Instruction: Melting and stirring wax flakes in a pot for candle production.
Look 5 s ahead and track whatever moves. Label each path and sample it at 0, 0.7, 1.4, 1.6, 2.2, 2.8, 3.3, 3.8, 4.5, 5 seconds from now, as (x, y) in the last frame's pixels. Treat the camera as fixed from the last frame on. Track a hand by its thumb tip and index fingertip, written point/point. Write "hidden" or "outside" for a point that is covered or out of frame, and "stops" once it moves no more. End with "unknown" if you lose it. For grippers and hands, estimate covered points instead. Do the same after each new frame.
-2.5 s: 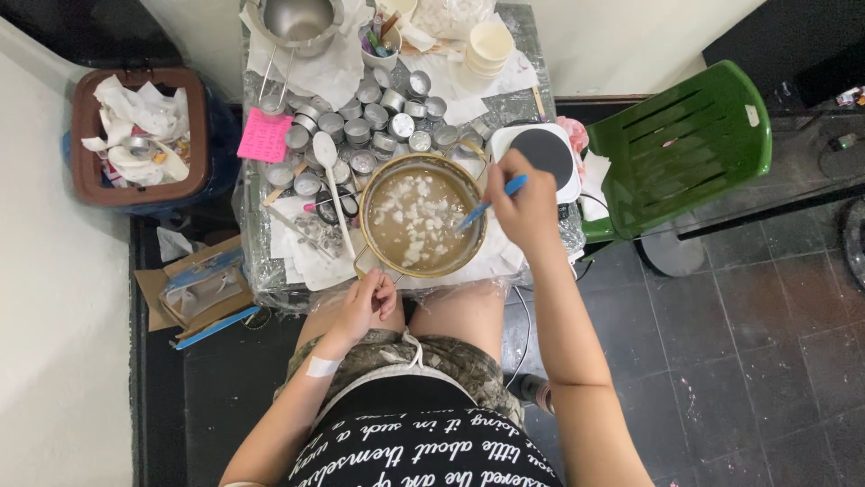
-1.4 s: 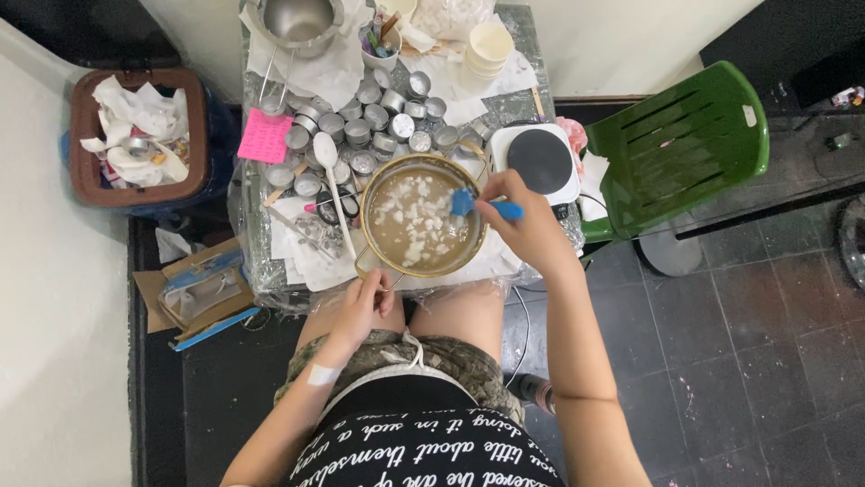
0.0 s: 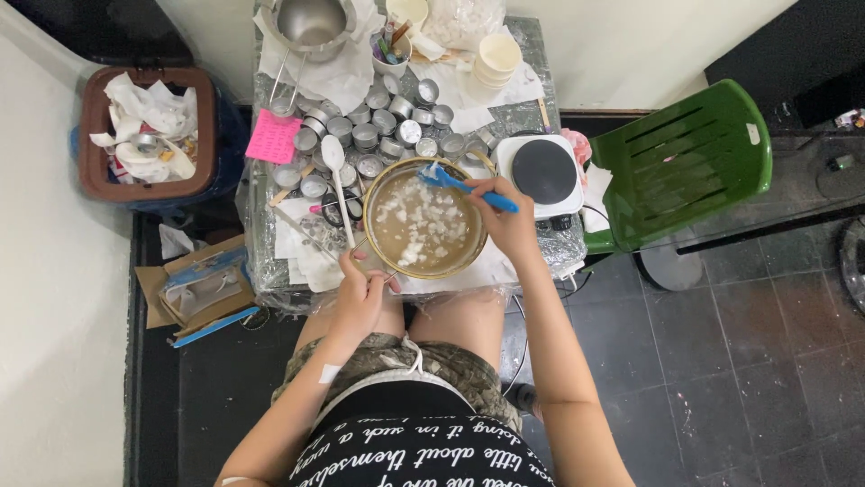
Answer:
blue silicone spatula: (470, 189) (443, 195) (449, 172) (438, 178) (433, 205) (484, 174) (480, 182) (483, 188) (486, 210) (471, 243)
left hand: (376, 272)/(364, 253) (376, 273)/(358, 251) (367, 264)/(360, 245) (368, 264)/(360, 243) (369, 264)/(360, 245) (371, 267)/(380, 280) (388, 281)/(398, 301) (392, 281)/(401, 306) (381, 270)/(391, 298) (377, 267)/(389, 300)
right hand: (473, 196)/(480, 194) (453, 199)/(454, 198) (459, 171)/(455, 166) (451, 175)/(445, 171) (441, 192)/(440, 193) (480, 172)/(489, 170) (470, 183)/(480, 174) (473, 195)/(480, 184) (464, 190)/(481, 191) (478, 228)/(479, 233)

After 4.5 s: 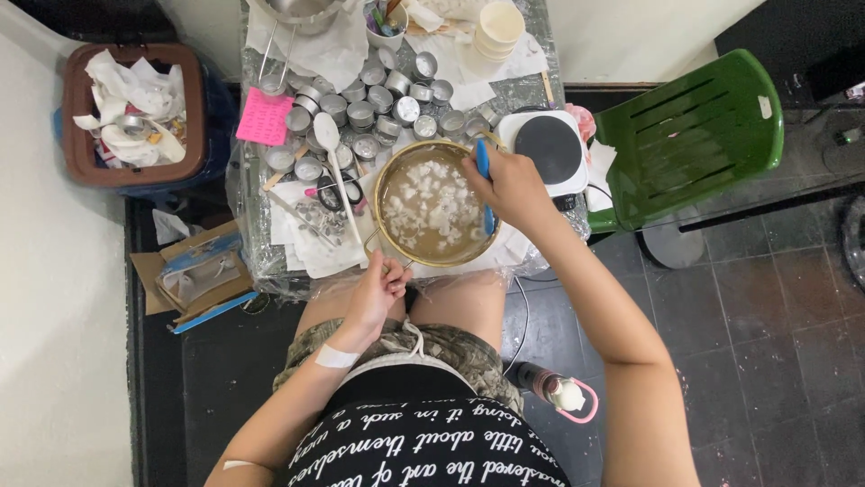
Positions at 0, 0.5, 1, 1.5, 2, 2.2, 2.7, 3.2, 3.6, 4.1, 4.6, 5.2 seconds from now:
blue silicone spatula: (485, 187) (470, 222) (464, 238) (468, 224) (454, 248) (445, 264) (500, 236) (489, 229) (434, 206) (441, 185) (430, 209) (438, 215)
right hand: (462, 166)/(481, 167) (477, 206)/(478, 212) (465, 226)/(482, 237) (466, 224)/(474, 226) (459, 245)/(462, 245) (453, 259)/(463, 276) (511, 225)/(506, 236) (488, 212)/(494, 224) (432, 176)/(440, 195) (427, 154)/(445, 174) (422, 176)/(441, 201) (435, 179)/(446, 205)

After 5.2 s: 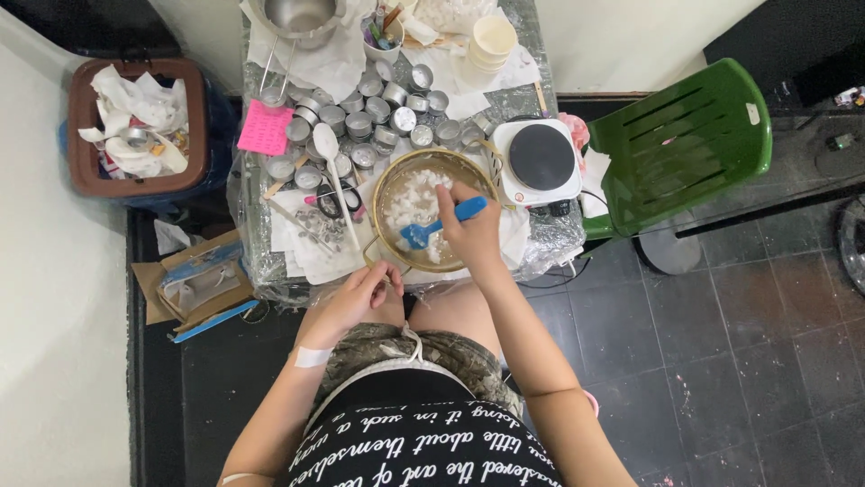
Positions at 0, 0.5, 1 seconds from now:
blue silicone spatula: (442, 223) (444, 250) (440, 246)
right hand: (439, 188)/(449, 214) (443, 222)/(452, 243) (441, 223)/(446, 239)

